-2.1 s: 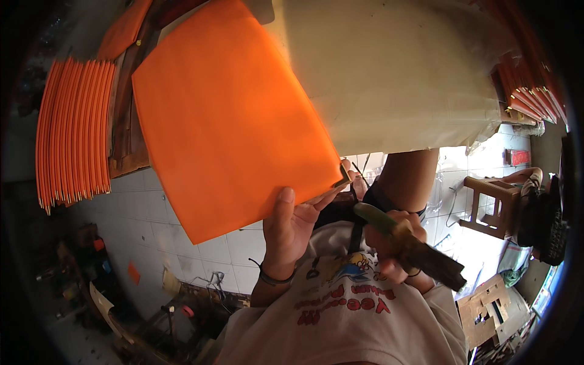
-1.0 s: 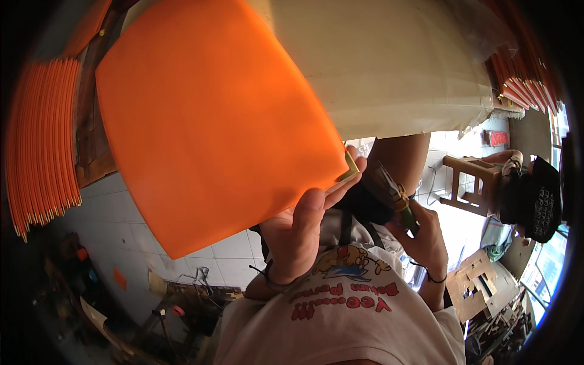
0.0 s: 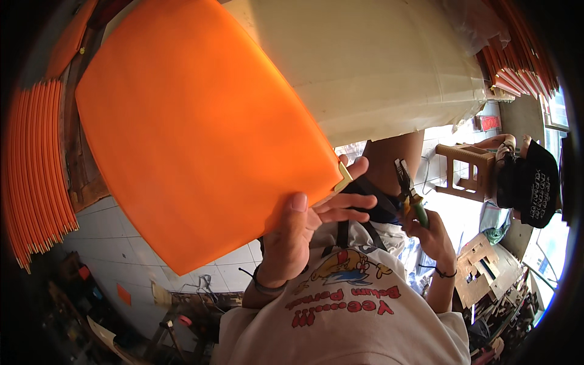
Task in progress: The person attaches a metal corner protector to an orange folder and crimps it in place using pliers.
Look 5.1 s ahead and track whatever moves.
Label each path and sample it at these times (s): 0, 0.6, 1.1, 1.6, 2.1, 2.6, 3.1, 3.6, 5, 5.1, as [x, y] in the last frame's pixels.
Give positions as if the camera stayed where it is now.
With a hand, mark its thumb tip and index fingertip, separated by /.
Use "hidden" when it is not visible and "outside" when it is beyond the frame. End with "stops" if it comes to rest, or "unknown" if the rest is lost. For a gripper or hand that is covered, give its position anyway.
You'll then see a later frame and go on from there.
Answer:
green-handled pliers: [412, 195] [373, 225] [368, 226] [367, 228] [369, 229] [372, 231] [372, 231] [376, 232] [370, 229] [369, 230]
left hand: [290, 187]/[336, 152] [295, 194]/[334, 156] [304, 195]/[337, 160] [297, 194]/[336, 160] [301, 192]/[341, 160] [303, 194]/[343, 163] [308, 193]/[346, 161] [305, 194]/[349, 164] [297, 190]/[344, 153] [289, 189]/[345, 154]
right hand: [411, 229]/[409, 225] [381, 264]/[360, 254] [373, 261]/[360, 258] [369, 265]/[353, 257] [373, 271]/[343, 243] [378, 275]/[346, 246] [375, 276]/[347, 241] [378, 277]/[348, 245] [368, 270]/[360, 268] [366, 269]/[356, 263]

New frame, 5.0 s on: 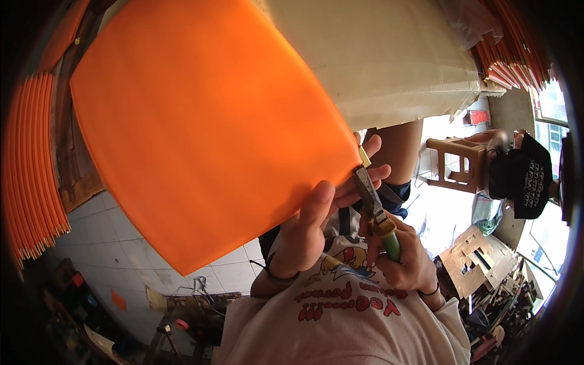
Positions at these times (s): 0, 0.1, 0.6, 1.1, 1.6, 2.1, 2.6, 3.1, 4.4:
left hand: [316, 172]/[352, 139] [310, 172]/[354, 141] [311, 175]/[365, 153] [309, 175]/[363, 154] [311, 174]/[366, 150] [325, 177]/[358, 150] [324, 176]/[357, 150] [326, 176]/[354, 147] [322, 173]/[350, 146]
right hand: [379, 257]/[371, 255] [376, 256]/[366, 251] [389, 267]/[356, 233] [387, 250]/[374, 229] [386, 243]/[387, 223] [389, 258]/[376, 240] [389, 260]/[373, 229] [388, 261]/[372, 234] [385, 266]/[357, 237]

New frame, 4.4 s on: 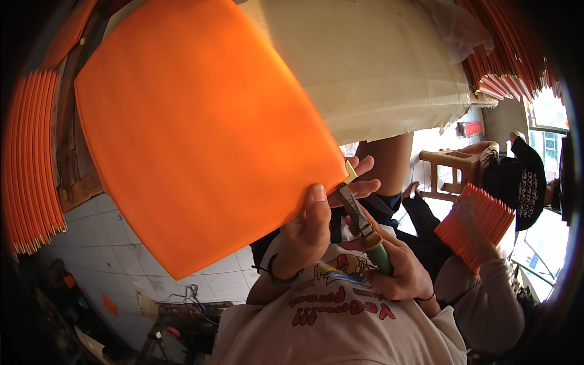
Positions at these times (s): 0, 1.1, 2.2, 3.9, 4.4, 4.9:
left hand: [313, 183]/[341, 158] [320, 189]/[346, 165] [306, 182]/[349, 162] [316, 187]/[353, 160] [320, 187]/[353, 161] [315, 187]/[354, 167]
right hand: [375, 274]/[347, 246] [378, 273]/[349, 245] [361, 262]/[360, 245] [371, 267]/[353, 248] [368, 276]/[346, 244] [373, 275]/[348, 245]

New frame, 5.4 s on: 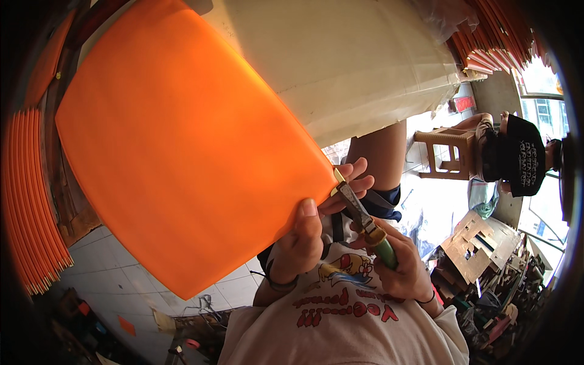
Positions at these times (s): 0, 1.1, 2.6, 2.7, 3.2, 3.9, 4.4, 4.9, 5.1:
green-handled pliers: [370, 227] [370, 227] [358, 226] [352, 231] [364, 230] [365, 228] [362, 224] stops
right hand: [379, 265]/[355, 243] [374, 254]/[361, 226] [372, 263]/[348, 248] [368, 262]/[347, 251] [370, 270]/[345, 247] [368, 253]/[362, 233] [354, 238]/[359, 225] [368, 260]/[350, 245] [371, 263]/[348, 245]

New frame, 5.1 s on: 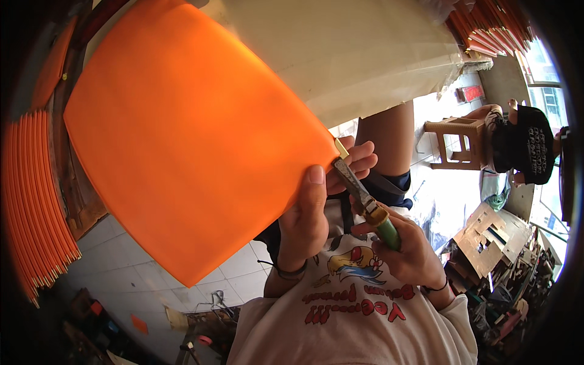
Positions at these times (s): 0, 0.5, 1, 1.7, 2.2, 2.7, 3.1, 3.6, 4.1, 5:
orange folder: [192, 141] [188, 139] [189, 136] [184, 135] [187, 134] [191, 134] [189, 133] [194, 134] [194, 134] [198, 130]
left hand: [312, 168]/[343, 137] [314, 169]/[341, 137] [315, 169]/[340, 138] [312, 167]/[338, 138] [314, 167]/[330, 132] [315, 166]/[328, 128] [315, 168]/[330, 131] [312, 167]/[332, 133] [312, 168]/[330, 132] [315, 173]/[336, 133]
right hand: [381, 249]/[357, 230] [381, 247]/[358, 226] [359, 227]/[362, 215] [378, 241]/[359, 226] [376, 235]/[359, 219] [372, 226]/[371, 210] [360, 219]/[365, 214] [375, 240]/[360, 220] [372, 245]/[358, 220] [376, 230]/[373, 210]

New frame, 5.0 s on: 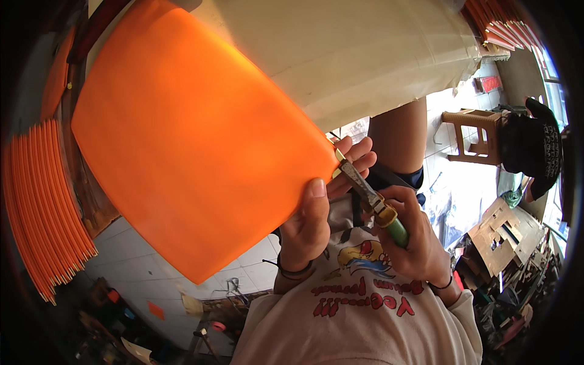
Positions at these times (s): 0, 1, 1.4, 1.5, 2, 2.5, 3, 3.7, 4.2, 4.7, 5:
orange folder: [197, 140] [194, 151] [192, 151] [194, 150] [194, 145] [195, 144] [182, 146] [174, 161] [175, 168] [175, 182] [182, 188]
green-handled pliers: [378, 206] [379, 205] [374, 207] [374, 207] [370, 211] [368, 209] [373, 202] [399, 214] [368, 174] [312, 182] [361, 149]
gold metal corner protector: [340, 159] [346, 158] [344, 160] [344, 159] [342, 159] [345, 160] [344, 159] [323, 195] [291, 236] [293, 233] [295, 248]
left hand: [316, 180]/[340, 136] [319, 178]/[340, 137] [317, 179]/[335, 135] [316, 178]/[334, 135] [314, 177]/[338, 136] [317, 177]/[339, 136] [314, 174]/[340, 136] [285, 215]/[326, 178] [246, 253]/[274, 221] [283, 243]/[299, 228] [284, 255]/[296, 248]
right hand: [382, 233]/[380, 213] [386, 240]/[364, 221] [385, 244]/[365, 218] [386, 244]/[366, 218] [382, 245]/[367, 227] [368, 236]/[368, 222] [377, 229]/[374, 209] [409, 239]/[397, 230] [357, 220]/[355, 207] [307, 233]/[302, 213] [331, 202]/[350, 195]

